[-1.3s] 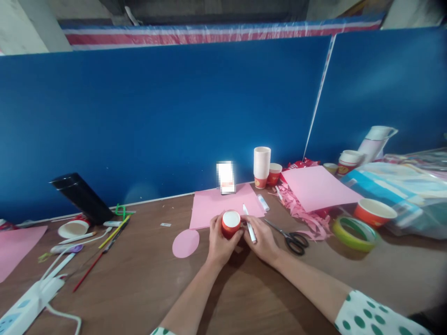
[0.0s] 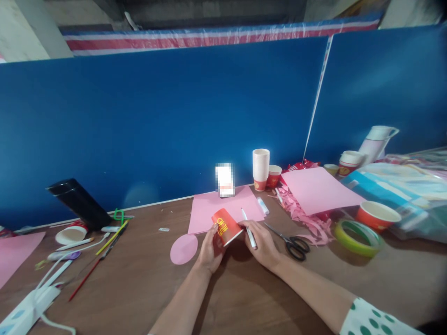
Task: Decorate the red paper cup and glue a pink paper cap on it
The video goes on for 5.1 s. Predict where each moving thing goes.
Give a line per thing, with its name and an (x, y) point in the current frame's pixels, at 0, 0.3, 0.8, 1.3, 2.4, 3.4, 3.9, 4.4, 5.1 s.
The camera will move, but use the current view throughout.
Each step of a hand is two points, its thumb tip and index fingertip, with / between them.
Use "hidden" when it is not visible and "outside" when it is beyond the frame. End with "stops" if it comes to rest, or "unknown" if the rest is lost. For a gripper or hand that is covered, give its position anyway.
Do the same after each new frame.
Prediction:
red paper cup with yellow print: (227, 227) (227, 228) (227, 228) (228, 230) hidden (172, 225) stops
white marker pen: (249, 230) (249, 230) (249, 230) (249, 230) (249, 224) (249, 225) (250, 225) (251, 224) (255, 222)
pink paper circle: (184, 249) (184, 249) (184, 249) (184, 249) (184, 249) (214, 264) (214, 267) (216, 270) (233, 243)
right hand: (249, 233)/(238, 225) (249, 233)/(239, 226) (248, 234)/(238, 227) (249, 234)/(238, 227) (252, 235)/(242, 217) (252, 226)/(240, 220) (249, 229)/(242, 219) (250, 229)/(247, 215) (254, 226)/(251, 216)

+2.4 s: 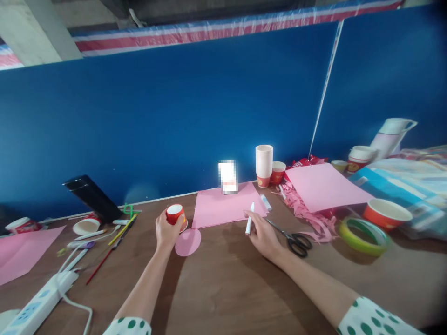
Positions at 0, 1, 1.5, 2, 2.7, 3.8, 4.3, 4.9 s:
pink paper circle: (188, 242) (216, 257) (216, 260) (218, 262) (235, 238) (236, 225) stops
right hand: (253, 230)/(243, 213) (253, 222)/(241, 216) (250, 224)/(243, 215) (251, 225)/(249, 211) (255, 222)/(253, 212) (241, 226)/(246, 228) (244, 224)/(249, 225) (239, 230)/(244, 231)

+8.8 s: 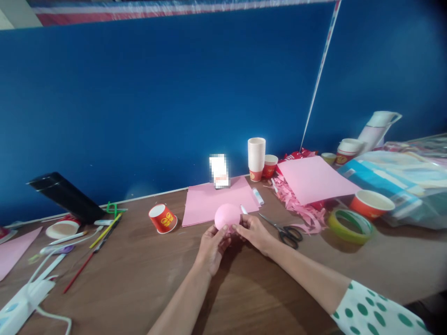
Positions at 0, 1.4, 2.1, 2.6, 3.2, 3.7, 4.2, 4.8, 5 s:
pink paper circle: (228, 218) (229, 222) (229, 222) (226, 221) (225, 225) (225, 225) (224, 241) (226, 246) (226, 246)
left hand: (228, 226)/(226, 224) (230, 227)/(224, 219) (233, 227)/(217, 215) (232, 229)/(210, 211) (221, 223)/(212, 212) (223, 223)/(216, 213) (223, 241)/(218, 224) (223, 255)/(227, 245) (226, 249)/(227, 241)
right hand: (230, 227)/(235, 228) (232, 223)/(236, 230) (233, 223)/(236, 230) (231, 225)/(233, 230) (229, 230)/(232, 234) (233, 224)/(236, 228) (245, 211)/(243, 211) (255, 197)/(258, 194) (255, 196)/(257, 192)

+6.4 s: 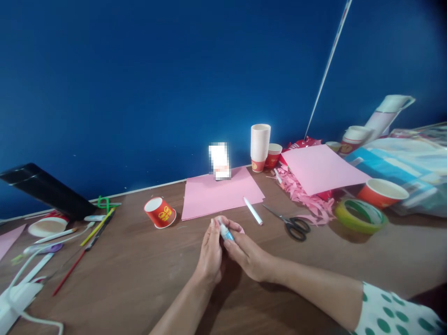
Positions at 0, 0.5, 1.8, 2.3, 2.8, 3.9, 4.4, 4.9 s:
white and blue glue stick: (226, 233) (238, 232) (256, 212) (280, 190) (260, 194) (234, 228) (237, 230) (231, 241)
clear glue stick cap: (219, 222) (214, 216) (242, 209) hidden hidden (277, 200) stops
left hand: (219, 218)/(230, 223) (211, 213)/(213, 207) (224, 219)/(223, 215) (222, 229)/(223, 226) (220, 238)/(224, 232) (222, 248)/(227, 234) (220, 245)/(226, 232) (222, 243)/(226, 233)
right hand: (225, 240)/(213, 237) (230, 233)/(236, 233) (243, 209)/(244, 207) (277, 192)/(276, 191) (262, 193)/(255, 186) (237, 228)/(235, 226) (235, 230)/(235, 226) (227, 243)/(229, 242)

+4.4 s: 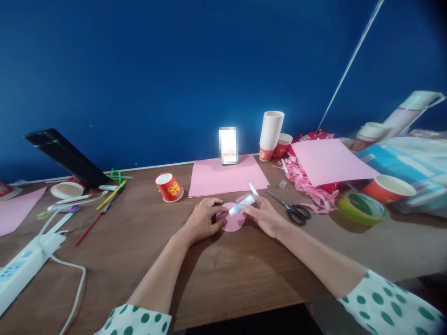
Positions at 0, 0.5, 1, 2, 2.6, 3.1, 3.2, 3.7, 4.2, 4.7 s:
white and blue glue stick: (242, 206) (235, 215) (232, 218) (231, 220) (231, 221) (243, 207) (241, 209) (234, 217) (229, 218) (236, 211)
right hand: (241, 206)/(239, 204) (231, 217)/(233, 218) (227, 223)/(224, 211) (225, 227)/(221, 215) (227, 229)/(222, 221) (240, 209)/(240, 209) (239, 212)/(239, 211) (232, 223)/(225, 216) (226, 227)/(221, 219) (232, 215)/(229, 215)

